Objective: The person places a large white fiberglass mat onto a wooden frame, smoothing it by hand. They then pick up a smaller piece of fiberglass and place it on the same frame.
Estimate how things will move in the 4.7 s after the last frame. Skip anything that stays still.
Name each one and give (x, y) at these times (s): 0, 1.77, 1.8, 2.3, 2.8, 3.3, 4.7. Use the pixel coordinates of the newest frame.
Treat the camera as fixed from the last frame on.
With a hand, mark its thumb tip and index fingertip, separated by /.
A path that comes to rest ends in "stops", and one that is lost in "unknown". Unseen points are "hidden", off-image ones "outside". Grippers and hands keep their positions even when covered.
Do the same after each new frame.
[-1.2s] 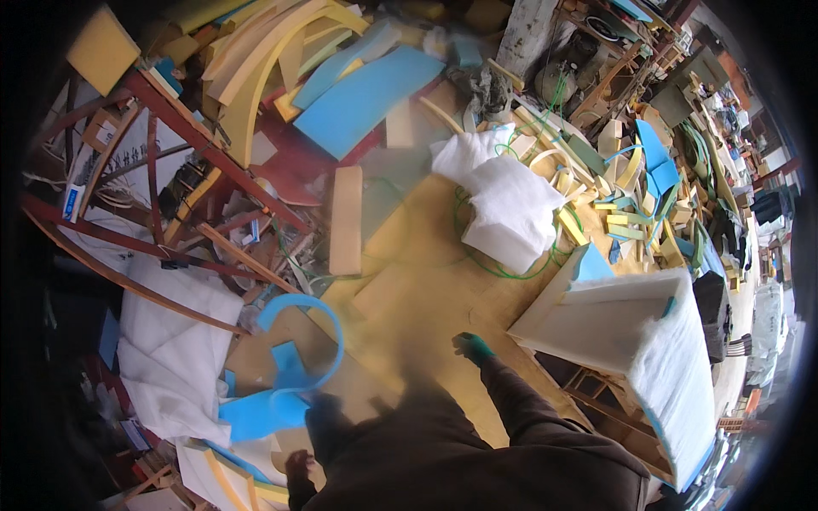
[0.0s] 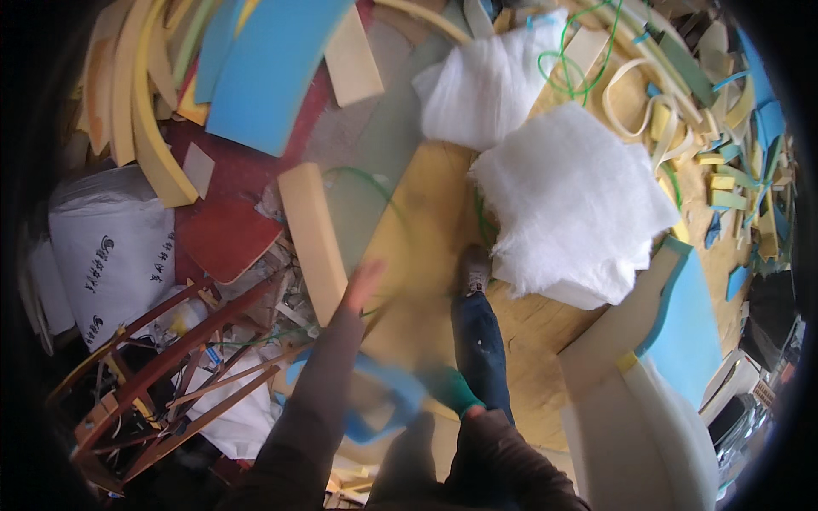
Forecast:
small white fiber sheet: (483, 84) (456, 484) (463, 490) (410, 460) outside outside outside
left hand: (380, 270)/(380, 267) (352, 498)/(373, 479) outside/(394, 493) (423, 502)/(430, 483) outside outside outside
right hand: (425, 374)/(421, 363) outside outside outside outside outside outside

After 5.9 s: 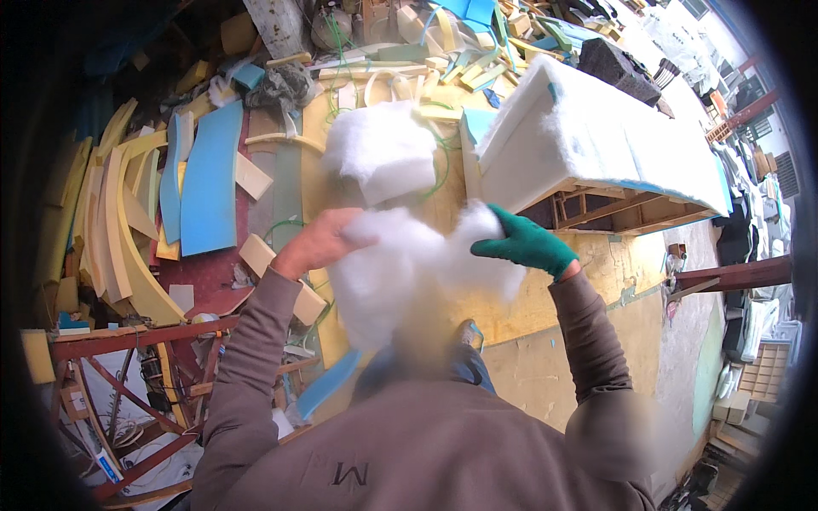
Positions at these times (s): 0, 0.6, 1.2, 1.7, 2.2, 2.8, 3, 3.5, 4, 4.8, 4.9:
small white fiber sheet: (383, 275) (368, 286) (336, 303) (310, 295) (417, 182) stops
small white fiber wad: (483, 255) (472, 255) (500, 257) (480, 213) (453, 108) (444, 67) (439, 48) (462, 81) (481, 65) (508, 86) (512, 86)
left hand: (374, 242)/(375, 229) (360, 272)/(356, 235) (307, 297)/(301, 291) (304, 322)/(288, 313) (437, 115)/(425, 99) (423, 67)/(428, 62) (433, 60)/(440, 55) (441, 44)/(443, 50) (477, 61)/(489, 59) (497, 48)/(500, 52) (501, 46)/(503, 53)
right hand: (481, 247)/(483, 215) (413, 248)/(409, 236) (526, 236)/(519, 226) (494, 197)/(493, 188) (492, 102)/(476, 101) (490, 85)/(511, 80) (451, 56)/(468, 53) (477, 84)/(486, 84) (495, 79)/(517, 80) (515, 101)/(522, 106) (514, 100)/(521, 105)

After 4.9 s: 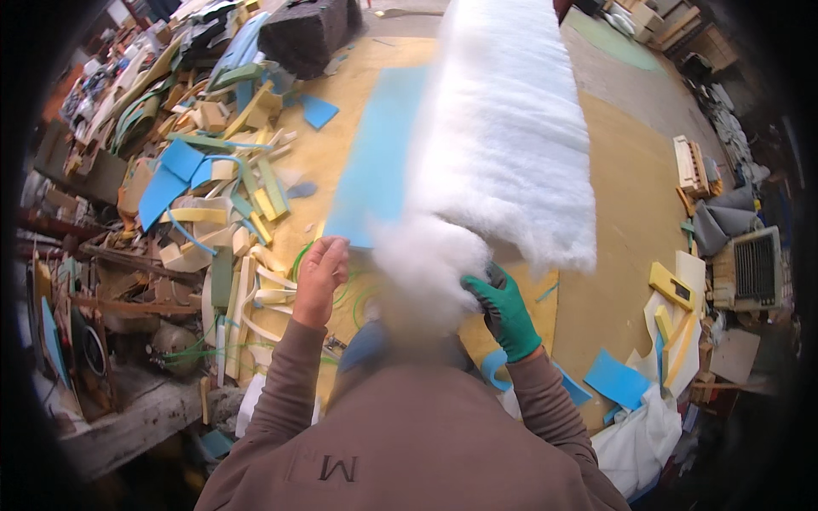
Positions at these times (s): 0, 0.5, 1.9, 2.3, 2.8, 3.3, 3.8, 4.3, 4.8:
small white fiber wad: (428, 266) (515, 296) (534, 133) (442, 217) (444, 210) (448, 211) (437, 217) (464, 211) (473, 216)
large white fiber mat: (505, 134) (505, 134) (465, 77) (463, 89) (463, 89) (463, 89) (463, 89) (457, 77) (451, 78)
left hand: (343, 247)/(349, 241) (405, 240)/(401, 210) (426, 148)/(429, 148) (363, 158)/(368, 141) (419, 201)/(417, 176) (426, 222)/(437, 203) (435, 229)/(428, 199) (456, 229)/(450, 196) (459, 228)/(458, 202)
right hand: (468, 285)/(462, 266) (530, 331)/(531, 317) (554, 150)/(554, 143) (475, 211)/(477, 193) (464, 207)/(474, 186) (475, 203)/(484, 178) (450, 212)/(444, 187) (464, 154)/(458, 128) (459, 148)/(447, 144)

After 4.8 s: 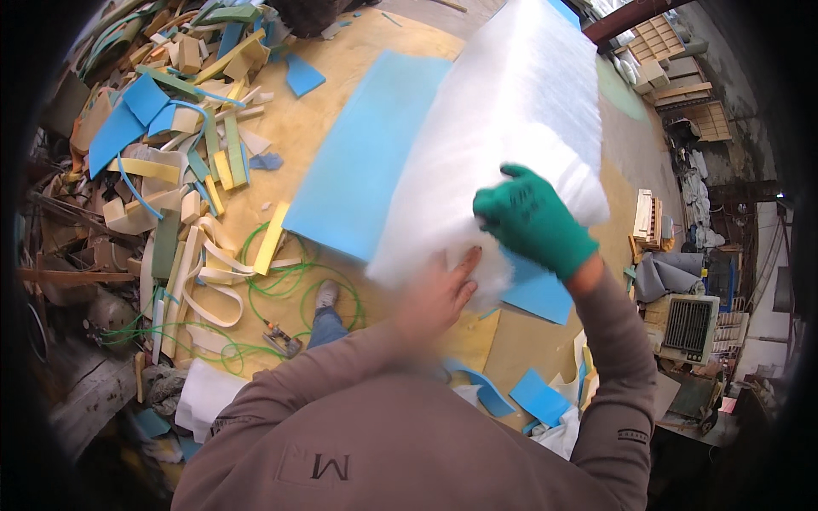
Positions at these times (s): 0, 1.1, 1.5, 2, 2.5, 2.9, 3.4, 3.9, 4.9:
large white fiber mat: (505, 128) (513, 201) (522, 199) (545, 195) (507, 169) (497, 88) stops
left hand: (467, 290)/(470, 261) (385, 274)/(383, 271) (400, 298)/(398, 296) (496, 261)/(514, 229) (504, 266)/(520, 243) (541, 195)/(540, 163) (520, 167)/(522, 157) (541, 169)/(537, 158) (510, 369)/(513, 363)
right hand: (496, 217)/(487, 210) (498, 308)/(494, 292) (496, 310)/(492, 296) (488, 326)/(503, 302) (535, 316)/(534, 315) (527, 359)/(521, 350) (415, 459)/(410, 455) (297, 393)/(293, 385) (234, 412)/(231, 387)

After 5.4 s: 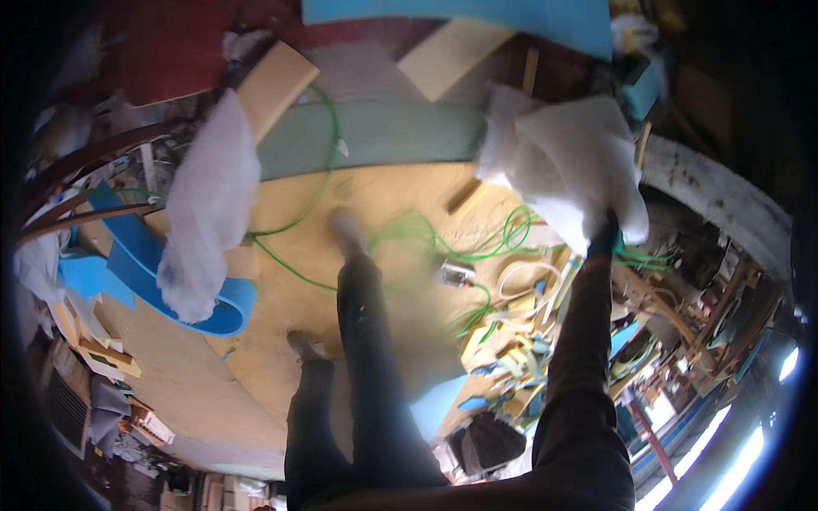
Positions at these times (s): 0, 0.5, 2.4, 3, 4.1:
long white fiber sheet: (565, 164) outside outside outside outside
left hand: (279, 479)/(286, 484) (282, 442)/(289, 441) outside outside outside
right hand: (607, 204)/(598, 200) outside/(419, 487) outside (286, 499)/(285, 494) outside

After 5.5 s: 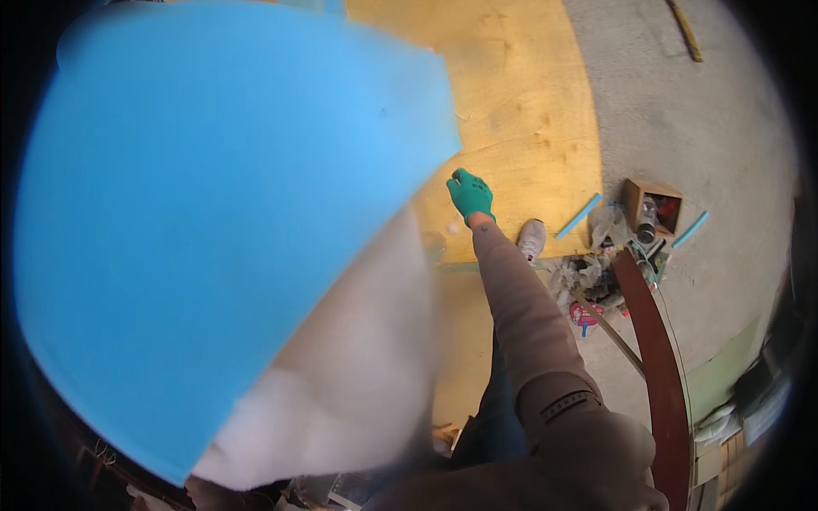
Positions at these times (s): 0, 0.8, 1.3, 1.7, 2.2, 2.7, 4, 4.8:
long white fiber sheet: (351, 377) (261, 361) (260, 499) outside outside (463, 497) (64, 285) (149, 218)
left hand: (124, 318)/(119, 295) (126, 358)/(129, 343) outside (311, 489)/(275, 477) (298, 355)/(268, 352) (376, 373)/(371, 361) unknown
right hand: (448, 183)/(454, 181) (534, 259)/(538, 236) outside/(282, 506) outside unknown

